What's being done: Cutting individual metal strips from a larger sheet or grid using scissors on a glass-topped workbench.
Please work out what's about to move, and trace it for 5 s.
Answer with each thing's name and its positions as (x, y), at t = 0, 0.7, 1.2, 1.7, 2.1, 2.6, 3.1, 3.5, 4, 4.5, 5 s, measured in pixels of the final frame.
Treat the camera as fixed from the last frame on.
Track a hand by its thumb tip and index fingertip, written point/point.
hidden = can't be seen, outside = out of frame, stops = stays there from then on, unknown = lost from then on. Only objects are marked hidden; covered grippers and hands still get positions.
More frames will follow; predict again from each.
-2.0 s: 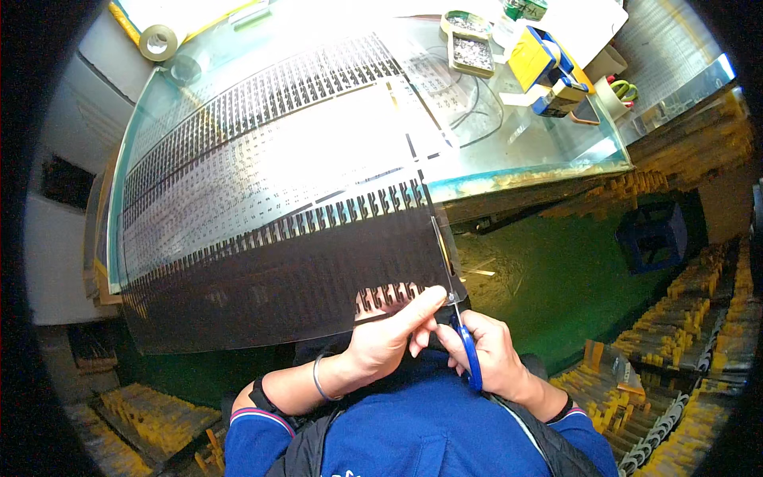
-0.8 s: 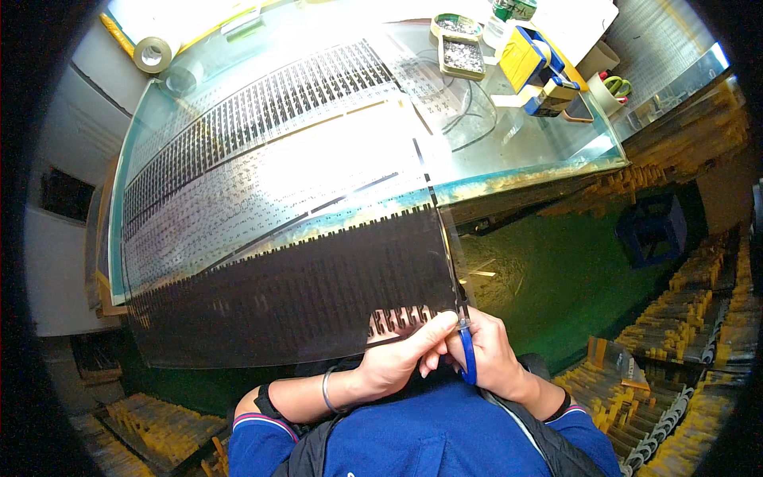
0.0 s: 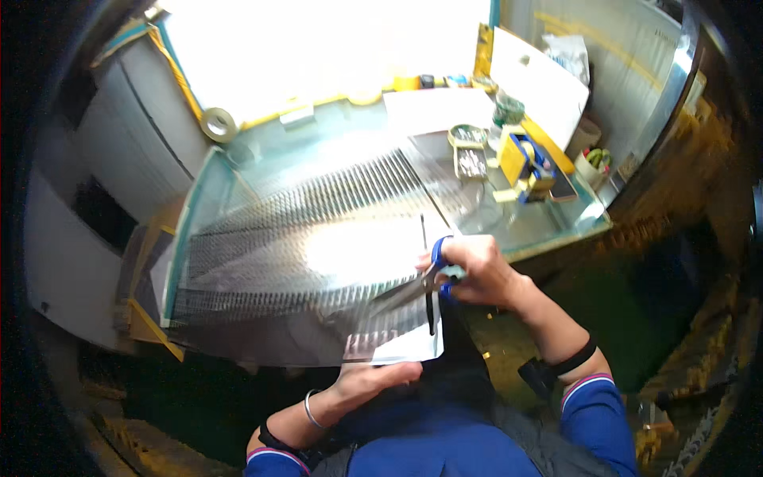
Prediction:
blue-handled scissors: (423, 284) (468, 190) (476, 331) (463, 342) (452, 350) (453, 356) (463, 357) (465, 354) (465, 346) (468, 345) (472, 354)
clear sheet with black strip pattern: (310, 292) (282, 228) (304, 277) (316, 273) (316, 274) (320, 279) (329, 282) (334, 281) (338, 288) (339, 291) (324, 260)
left hand: (416, 365)/(417, 354) (389, 365)/(398, 324) (381, 317)/(395, 326) (427, 312)/(430, 305) (430, 319)/(433, 311) (433, 321)/(438, 314) (444, 332)/(449, 328) (448, 344)/(451, 339) (451, 357)/(457, 354) (452, 364)/(456, 364) (420, 309)/(427, 314)
right hand: (447, 272)/(431, 258) (423, 218)/(437, 216) (487, 348)/(460, 363) (492, 343)/(457, 392) (467, 364)/(447, 399) (446, 380)/(450, 399) (453, 384)/(461, 401) (458, 378)/(464, 397) (460, 371)/(458, 389) (462, 366)/(459, 386) (471, 371)/(476, 387)

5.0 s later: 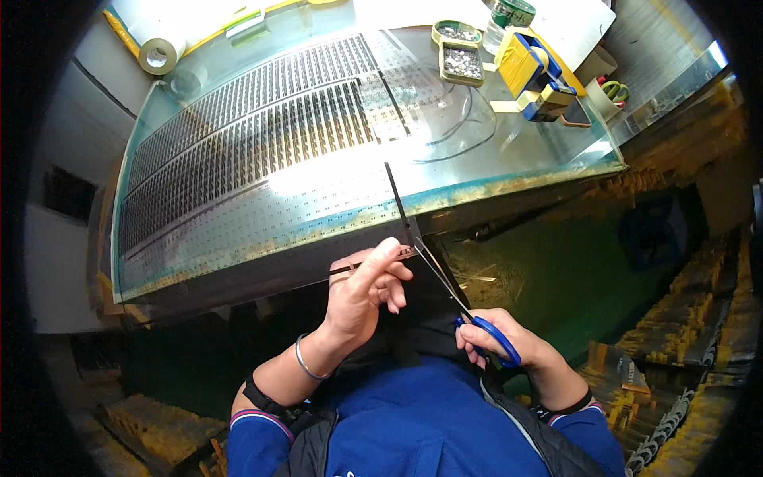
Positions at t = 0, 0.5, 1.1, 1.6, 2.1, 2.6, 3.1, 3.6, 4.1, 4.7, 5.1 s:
blue-handled scissors: (459, 304) (450, 289) (449, 298) (448, 300) (452, 298) (455, 297) (457, 299) (456, 299) (532, 253) (490, 268) (481, 274)
clear sheet with black strip pattern: (260, 188) (258, 190) (264, 195) (270, 201) (278, 213) (283, 220) (284, 223) (280, 216) (270, 207) (193, 149) (239, 172)
left hand: (393, 248)/(403, 253) (391, 247)/(400, 259) (410, 256)/(413, 268) (420, 276)/(425, 282) (434, 293)/(438, 300) (441, 305)/(442, 317) (441, 308)/(445, 321) (443, 300)/(450, 311) (158, 316)/(166, 308) (117, 87)/(123, 61) (274, 94)/(290, 66)
right hand: (458, 327)/(463, 345) (462, 317)/(464, 338) (439, 334)/(455, 354) (434, 328)/(456, 341) (437, 323)/(453, 337) (441, 322)/(457, 327) (438, 326)/(457, 334) (437, 325)/(443, 332) (514, 272)/(494, 288) (475, 293)/(464, 305) (466, 302)/(458, 314)

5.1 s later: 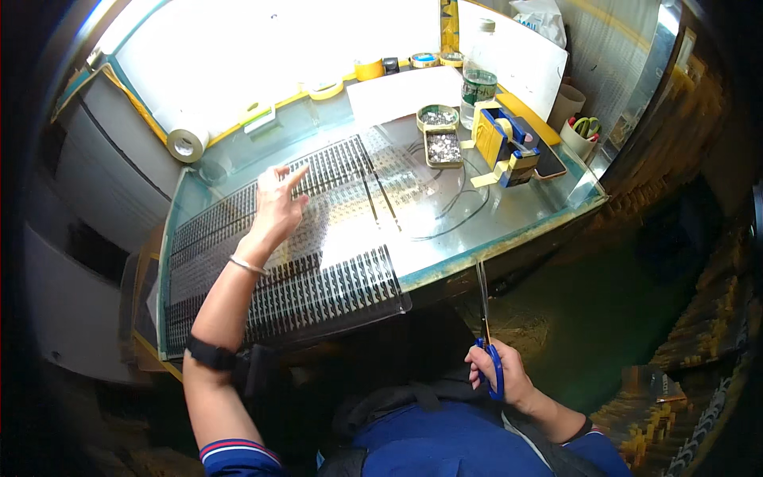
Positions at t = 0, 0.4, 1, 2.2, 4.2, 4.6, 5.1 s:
blue-handled scissors: (485, 326) (455, 347) (464, 339) (464, 346) (469, 355) (466, 355) (462, 359)
clear sheet with black strip pattern: (284, 256) (294, 261) hidden (313, 275) (305, 279) (308, 280) (311, 280)
left hand: (305, 194)/(315, 171) (404, 317)/(417, 324) unknown
right hand: (473, 349)/(470, 361) (462, 369)/(449, 386) (493, 340)/(465, 391) (454, 373)/(466, 391) (473, 383)/(481, 393) (470, 379)/(479, 396) (454, 389)/(476, 395)

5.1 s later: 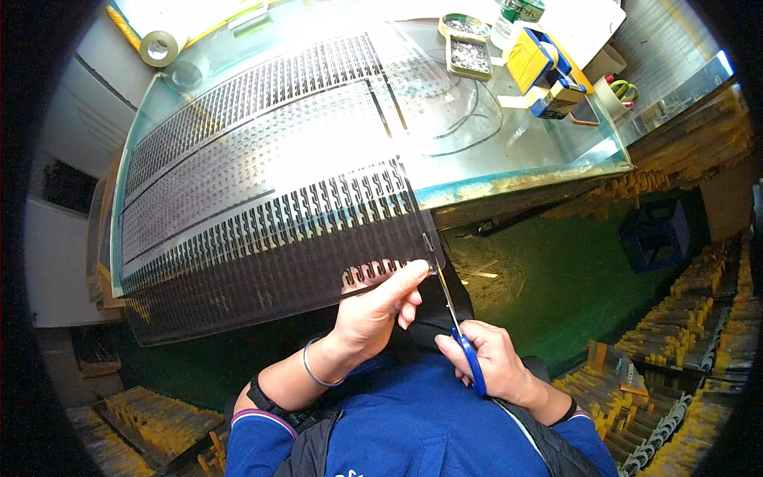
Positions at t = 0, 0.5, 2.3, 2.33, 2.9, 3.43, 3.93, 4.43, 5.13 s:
blue-handled scissors: (452, 309) (453, 306) (464, 297) (468, 294) (480, 182) (443, 174) (458, 198) (472, 306) (451, 304)
clear sheet with black strip pattern: (271, 196) (278, 204) (279, 224) (275, 227) (255, 257) (160, 195) (260, 182) (275, 183) (274, 188)
left hand: (417, 269)/(422, 273) (426, 280)/(432, 291) (438, 311)/(448, 328) (436, 312)/(446, 329) (424, 357)/(417, 379) outside/(290, 24) (424, 324)/(428, 330) (425, 247)/(433, 239) (432, 257)/(440, 247)
right hand: (439, 346)/(464, 355) (438, 339)/(463, 349) (451, 323)/(458, 338) (457, 320)/(461, 335) (473, 204)/(484, 182) (397, 245)/(416, 237) (438, 239)/(441, 246) (508, 318)/(446, 361) (448, 333)/(438, 355)

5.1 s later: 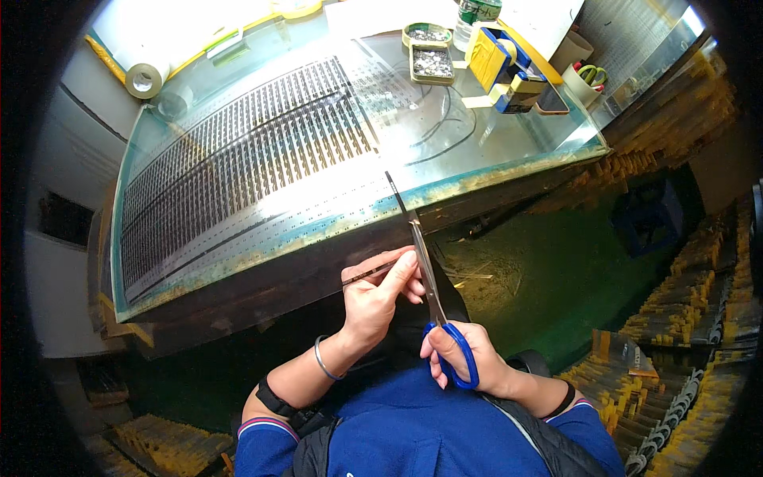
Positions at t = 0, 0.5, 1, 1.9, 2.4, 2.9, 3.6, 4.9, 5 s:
clear sheet with black strip pattern: (256, 207) (259, 219) (263, 224) (274, 239) (253, 221) (253, 222) (250, 220) (271, 239) (270, 240)
left hand: (409, 260)/(418, 250) (407, 274)/(415, 265) (415, 297)/(420, 289) (424, 320)/(431, 315) (380, 278)/(395, 274) (373, 271)/(388, 281) (391, 275)/(395, 282) (427, 310)/(425, 331) (427, 311)/(426, 333)
right hand: (432, 332)/(427, 356) (424, 336)/(436, 354) (426, 333)/(437, 351) (434, 323)/(433, 345) (440, 342)/(453, 352) (453, 343)/(456, 354) (427, 348)/(453, 355) (430, 327)/(444, 333) (430, 327)/(444, 334)

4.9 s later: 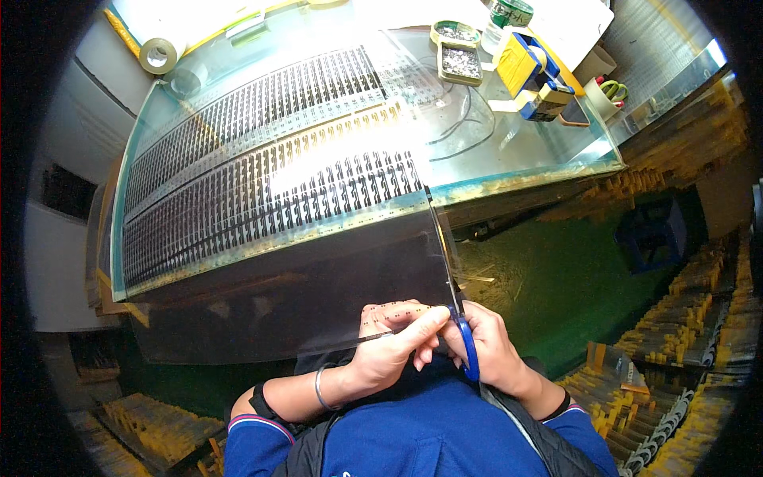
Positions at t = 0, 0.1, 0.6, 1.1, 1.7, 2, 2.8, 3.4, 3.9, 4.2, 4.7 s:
blue-handled scissors: (457, 301) (456, 301) (454, 303) (529, 248) (527, 258) (525, 261) (503, 266) (462, 308) (464, 300) (455, 302) (447, 305)
clear sheet with black strip pattern: (284, 227) (283, 227) (275, 216) (261, 210) (250, 83) (276, 50) stops
clear sheet with black strip pattern: (262, 143) (262, 143) (262, 143) (262, 143) (262, 143) (262, 143) (250, 149) (265, 182) (270, 179) (270, 180) (270, 194)
left hand: (441, 311)/(437, 332) (441, 311)/(438, 334) (429, 298)/(436, 302) (121, 317)/(126, 314) (103, 198)/(106, 193) (202, 217)/(177, 173) (204, 280)/(211, 261) (413, 241)/(425, 240) (418, 244)/(426, 237) (417, 245)/(426, 236) (425, 256)/(431, 245)
right hand: (440, 327)/(452, 334) (440, 327)/(452, 336) (444, 331)/(453, 348) (518, 267)/(490, 287) (516, 276)/(494, 292) (511, 276)/(491, 293) (488, 285)/(472, 299) (486, 326)/(442, 364) (497, 309)/(452, 366) (478, 317)/(443, 363) (439, 334)/(441, 357)

